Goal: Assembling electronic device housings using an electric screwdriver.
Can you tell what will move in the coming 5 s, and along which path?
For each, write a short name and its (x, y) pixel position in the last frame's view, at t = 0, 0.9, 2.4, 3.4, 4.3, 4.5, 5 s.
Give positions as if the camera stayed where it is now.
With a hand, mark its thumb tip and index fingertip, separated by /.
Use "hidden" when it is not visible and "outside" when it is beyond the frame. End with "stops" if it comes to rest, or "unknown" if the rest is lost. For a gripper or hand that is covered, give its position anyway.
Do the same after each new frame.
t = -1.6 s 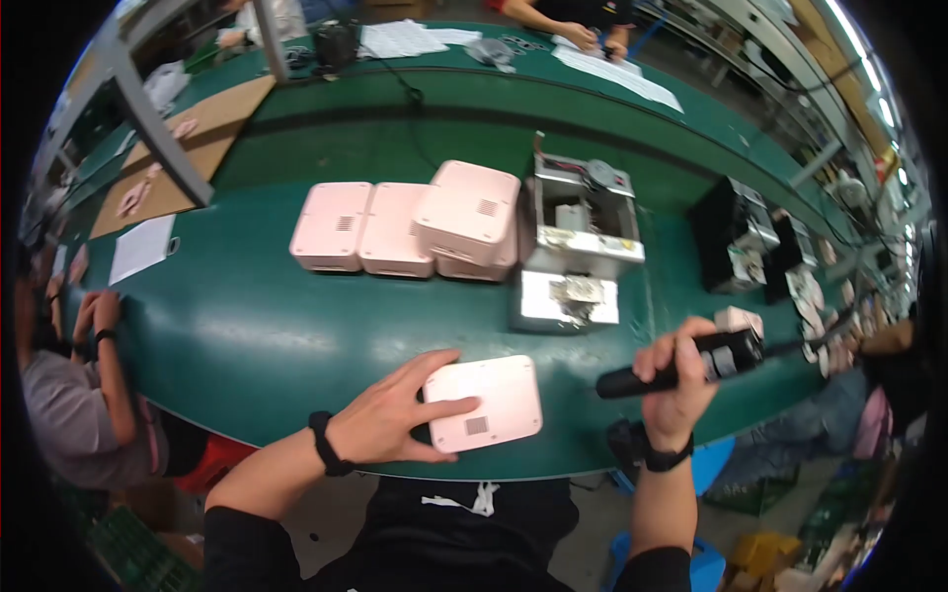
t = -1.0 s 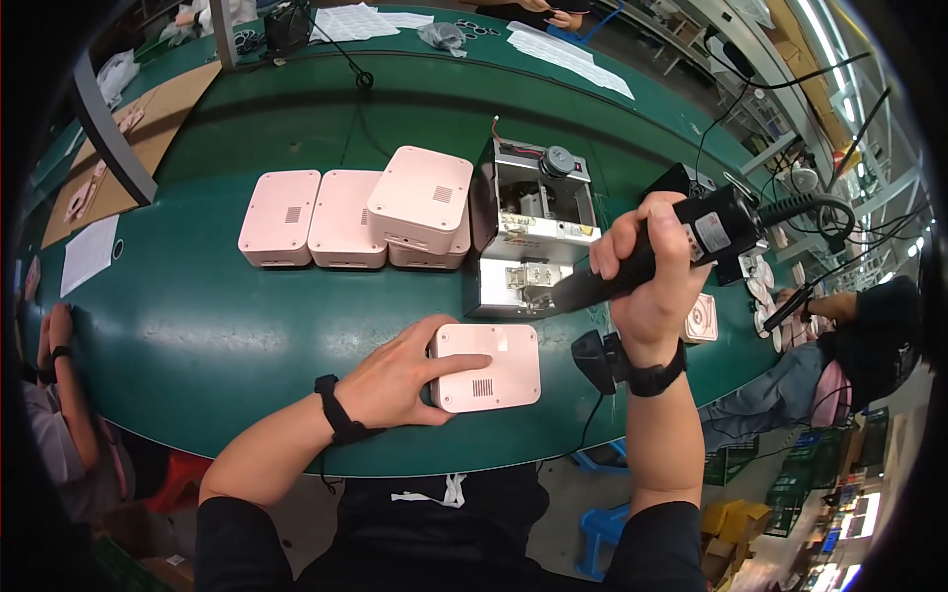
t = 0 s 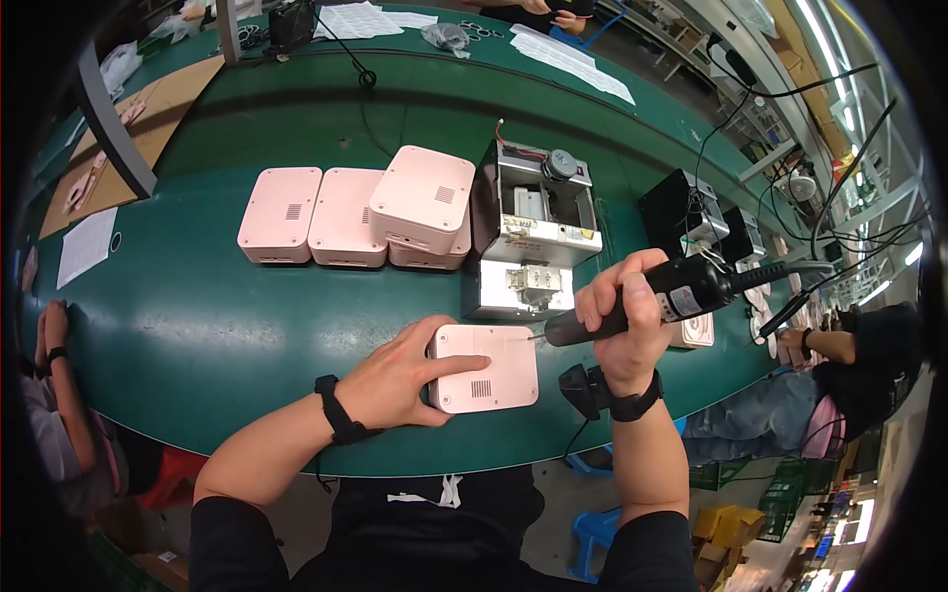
black electric screwdriver: (644, 300) (629, 285) (618, 287) (675, 321) (683, 325) (662, 256) (640, 388)
pink device housing: (486, 367) (478, 368) (516, 367) (481, 358) (485, 362) (481, 363) (470, 361)
left hand: (445, 415)/(487, 366) (446, 416)/(489, 366) (488, 409)/(532, 362) (442, 405)/(486, 357) (439, 411)/(486, 363) (440, 410)/(480, 362) (438, 407)/(481, 355)
right hand: (635, 278)/(626, 275) (638, 254)/(616, 246) (610, 267)/(595, 256) (702, 290)/(670, 283) (712, 302)/(680, 287) (691, 214)/(663, 210) (681, 381)/(648, 346)

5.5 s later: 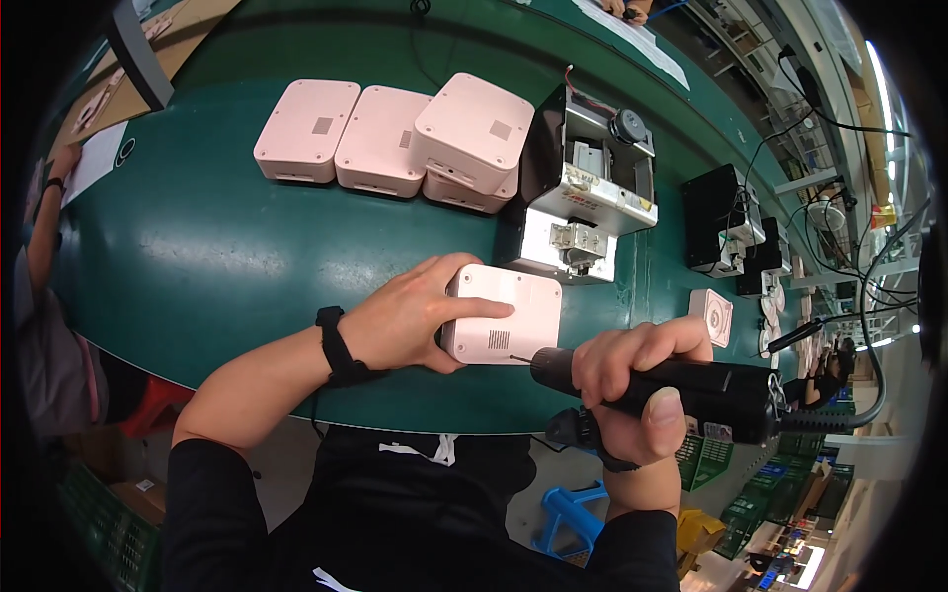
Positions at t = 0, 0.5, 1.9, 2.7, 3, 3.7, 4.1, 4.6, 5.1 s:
black electric screwdriver: (659, 388) (717, 274) hidden (666, 495) (682, 458) (703, 403) (749, 281) (718, 276) (756, 337)
pink device housing: (505, 315) hidden (491, 266) (652, 295) (669, 295) stops
pink device housing: (307, 130) (307, 130) (307, 130) (307, 130) (307, 130) (368, 308) (512, 321) (504, 317) (518, 320)
right hand: (669, 398)/(654, 348) (758, 237)/(730, 221) (715, 408)/(711, 362) (622, 506)/(641, 481) (665, 459)/(678, 431) (711, 389)/(707, 370) (767, 241)/(752, 229) (735, 244)/(718, 232) (826, 342)/(790, 299)

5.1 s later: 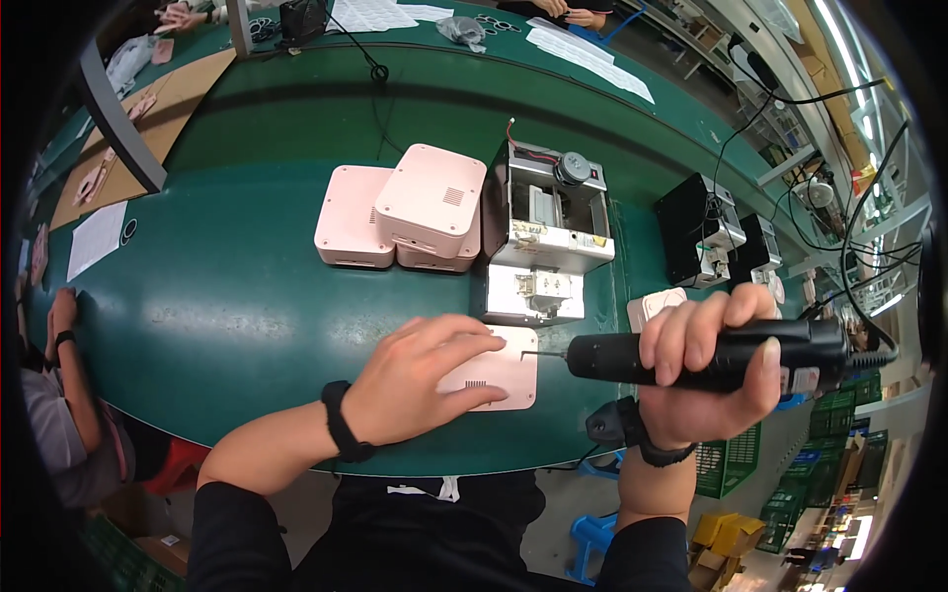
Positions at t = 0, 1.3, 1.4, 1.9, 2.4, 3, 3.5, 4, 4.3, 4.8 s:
black electric screwdriver: (704, 357) (676, 341) (662, 330) (647, 322) (672, 289) (648, 302) (668, 284) (649, 316) (638, 313) (671, 313)
pink device housing: (489, 369) (482, 366) (483, 367) (483, 368) (517, 370) (517, 368) (538, 372) (539, 372) (539, 369) (522, 372)
left hand: (489, 398)/(499, 341) (441, 410)/(466, 342) (440, 413)/(469, 351) (442, 413)/(475, 362) (478, 411)/(513, 360) (479, 412)/(513, 361) (498, 410)/(536, 361) (502, 413)/(538, 365) (503, 411)/(541, 363) (481, 411)/(521, 364)
right hand: (782, 347)/(738, 311) (692, 323)/(675, 298) (674, 312)/(660, 292) (653, 299)/(644, 288) (682, 254)/(663, 245) (651, 270)/(638, 270) (675, 244)/(658, 237) (668, 287)/(643, 270) (639, 292)/(624, 275) (693, 283)/(676, 262)

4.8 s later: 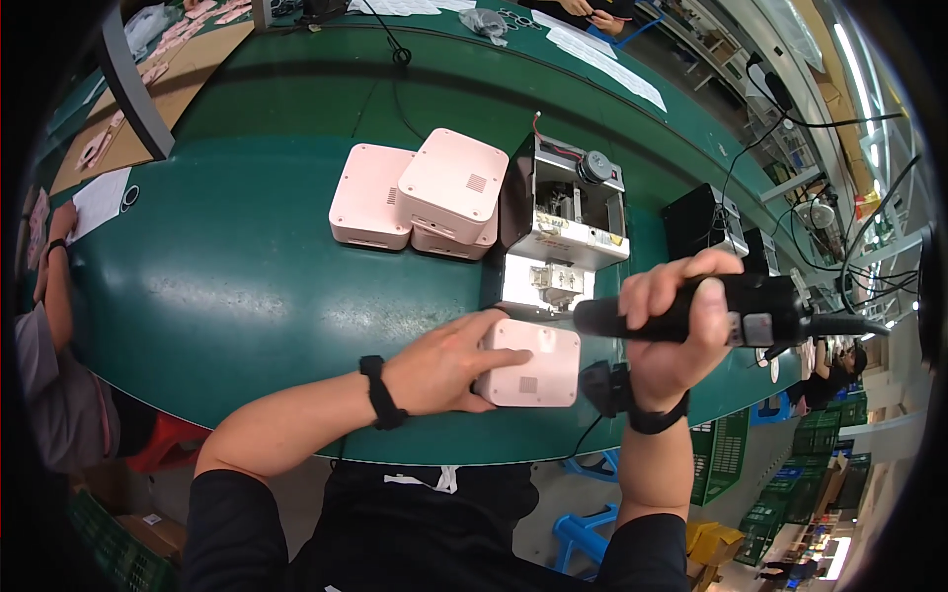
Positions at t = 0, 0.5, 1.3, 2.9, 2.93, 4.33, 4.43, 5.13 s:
black electric screwdriver: (689, 312) (695, 347) (678, 375) (697, 303) (692, 294) (732, 442) (738, 484) (697, 458)
pink device housing: (530, 364) (509, 355) (518, 355) (510, 355) (509, 355) (526, 379) (551, 397) (665, 383)
left hand: (486, 401)/(530, 356) (461, 394)/(503, 349) (464, 396)/(505, 348) (465, 396)/(507, 348) (465, 396)/(507, 347) (482, 405)/(504, 350) (509, 403)/(509, 359) (652, 359)/(660, 371)
right hand: (712, 285)/(695, 264) (727, 323)/(700, 303) (697, 365)/(679, 345) (736, 293)/(712, 269) (728, 275)/(705, 256) (829, 452)/(795, 408) (817, 505)/(797, 457) (730, 523)/(713, 481)

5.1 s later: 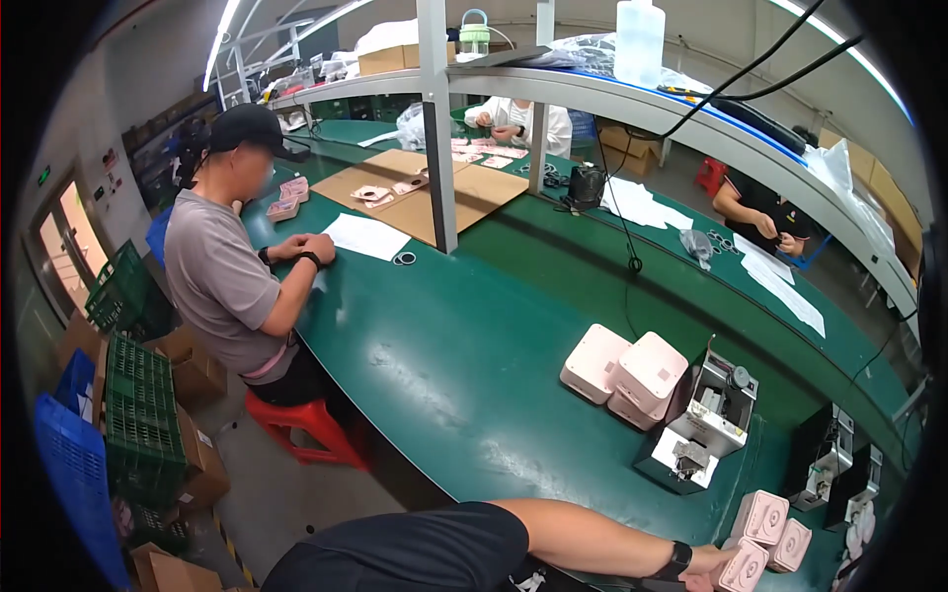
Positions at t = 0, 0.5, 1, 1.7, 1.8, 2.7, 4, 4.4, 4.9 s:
black electric screwdriver: (738, 581) (726, 583) (713, 556) (753, 538) (784, 500) (757, 459) (744, 468) (771, 438) (775, 462)
pink device housing: (739, 567) (744, 539) stops
pink device housing: (594, 363) (594, 363) (566, 368) (626, 516) (621, 511) (622, 492) (620, 493) (639, 500) (640, 496)
left hand: (738, 549)/(741, 565) (612, 410)/(624, 361) (554, 425)/(568, 367) (582, 529)/(636, 508) (574, 528)/(630, 498) (575, 515)/(625, 478) (577, 516)/(627, 479) (596, 526)/(644, 486) (596, 521)/(646, 482)
right hand: outside (743, 584)/(750, 560) (720, 546)/(729, 537) (771, 519)/(772, 514) (806, 484)/(800, 477) (771, 434)/(760, 435) (749, 450)/(745, 446) (780, 412)/(772, 410) (793, 436)/(786, 433)

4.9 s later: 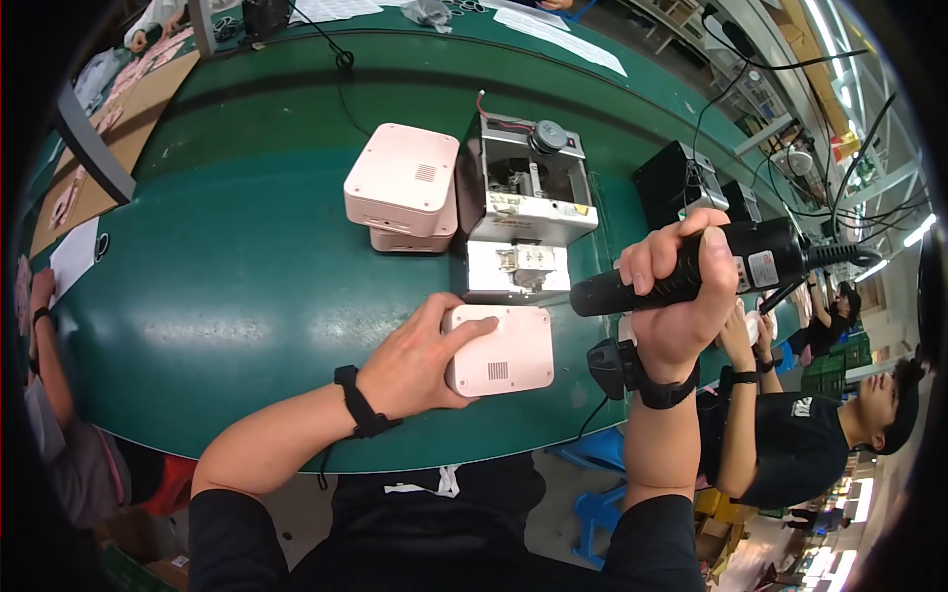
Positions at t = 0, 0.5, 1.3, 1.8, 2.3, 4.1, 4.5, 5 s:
black electric screwdriver: (686, 271) (661, 247) (635, 268) (657, 253) (580, 273) (664, 354) (679, 258) (652, 373)
right hand: (704, 231)/(687, 224) (675, 199)/(647, 196) (646, 237)/(623, 233) (675, 206)/(645, 202) (579, 248)/(561, 235) (679, 343)/(657, 324) (712, 218)/(680, 204) (706, 358)/(663, 324)

